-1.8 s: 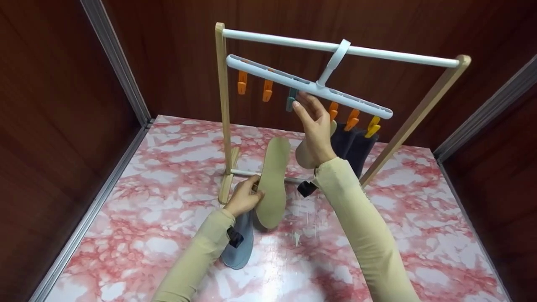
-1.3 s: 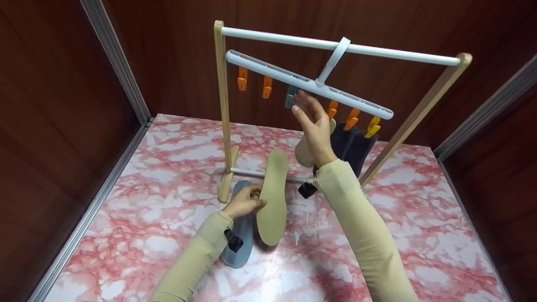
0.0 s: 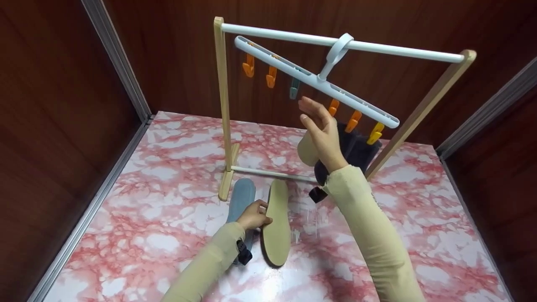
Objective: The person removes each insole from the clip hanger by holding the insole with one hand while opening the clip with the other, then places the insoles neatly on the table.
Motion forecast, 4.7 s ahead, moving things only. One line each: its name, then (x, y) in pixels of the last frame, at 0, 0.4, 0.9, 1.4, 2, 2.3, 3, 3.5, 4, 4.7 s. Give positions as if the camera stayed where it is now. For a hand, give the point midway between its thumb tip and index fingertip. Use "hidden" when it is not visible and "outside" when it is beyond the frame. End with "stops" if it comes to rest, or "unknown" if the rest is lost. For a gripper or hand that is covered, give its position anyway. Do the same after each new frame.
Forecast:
beige insole: (308, 148) (308, 148) (308, 148) (308, 148) (308, 148) (308, 148) (308, 148) (308, 148) (325, 133) (328, 138)
left hand: (275, 213) (273, 213) (272, 213) (274, 212) (275, 210) (275, 204) (291, 168) (300, 152) (311, 144) (307, 148)
right hand: (307, 105) (308, 110) (309, 112) (319, 115) (334, 117) (339, 116) (343, 121) (347, 122) stops

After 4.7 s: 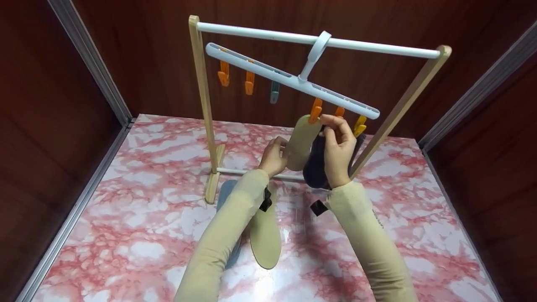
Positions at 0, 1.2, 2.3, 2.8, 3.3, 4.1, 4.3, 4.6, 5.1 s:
beige insole: (301, 143) (294, 152) (293, 156) (292, 157) (290, 162) (275, 176) (271, 179) (267, 190) (265, 207)
left hand: (292, 147) (285, 153) (286, 157) (284, 160) (281, 165) (270, 178) (266, 182) (263, 191) (261, 204)
right hand: (329, 119) (324, 109) (318, 103) (319, 101) (320, 100) (319, 102) (319, 101) (319, 103) (317, 107)

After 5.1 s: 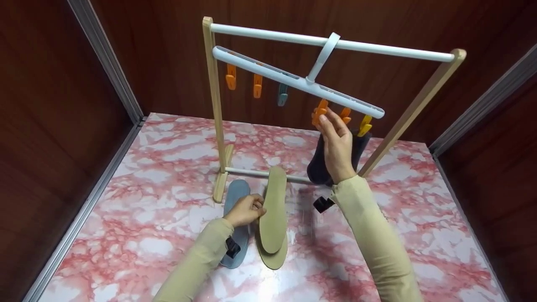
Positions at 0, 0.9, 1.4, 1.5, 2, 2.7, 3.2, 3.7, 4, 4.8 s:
beige insole: (274, 210) (275, 221) (274, 221) (274, 221) (276, 221) (286, 230) stops
left hand: (269, 205) (269, 217) (269, 217) (268, 217) (267, 215) (268, 209) (268, 208) (275, 195) (283, 187) (312, 165)
right hand: (328, 110) (325, 116) (325, 118) (325, 118) (327, 120) (331, 121) (337, 122) (343, 126) (346, 126) (352, 128)

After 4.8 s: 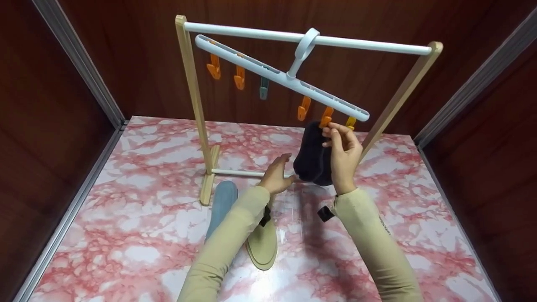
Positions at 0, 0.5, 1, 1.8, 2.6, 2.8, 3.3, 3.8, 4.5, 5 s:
dark navy insole: (310, 152) (311, 152) (314, 156) (313, 162) (311, 168) (313, 169) (313, 170) (314, 172) (315, 173) (314, 179)
left hand: (298, 163) (305, 159) (303, 164) (301, 167) (302, 170) (304, 171) (308, 174) (311, 176) stops
right hand: (336, 124) (341, 126) (342, 125) (342, 119) (336, 113) stops

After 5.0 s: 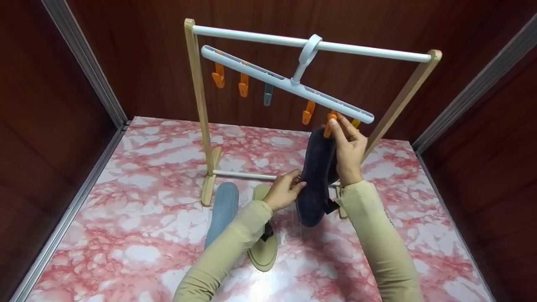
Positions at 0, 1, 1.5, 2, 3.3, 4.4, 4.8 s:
dark navy insole: (316, 178) (306, 190) (303, 198) (303, 209) (300, 229) stops
left hand: (311, 180) (304, 190) (302, 195) (301, 207) (296, 223) (294, 221) (295, 219)
right hand: (339, 115) (339, 113) (341, 115) (339, 118) (334, 128) (339, 132) (345, 135)

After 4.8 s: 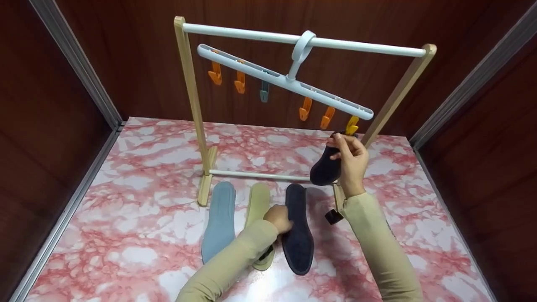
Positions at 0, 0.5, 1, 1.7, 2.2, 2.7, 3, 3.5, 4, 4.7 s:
dark navy insole: (329, 161) (329, 161) (329, 161) (329, 161) (336, 151) (341, 163) (342, 165) (341, 168) (336, 173) (336, 175)
left hand: (293, 217) (303, 191) (310, 175) (324, 164) (326, 163) (329, 174) (331, 176) (331, 180) (327, 183) (325, 187)
right hand: (341, 133) (356, 136) (367, 137) (372, 134) (366, 129) (362, 127) (363, 126) (367, 122) (364, 122) (363, 120)

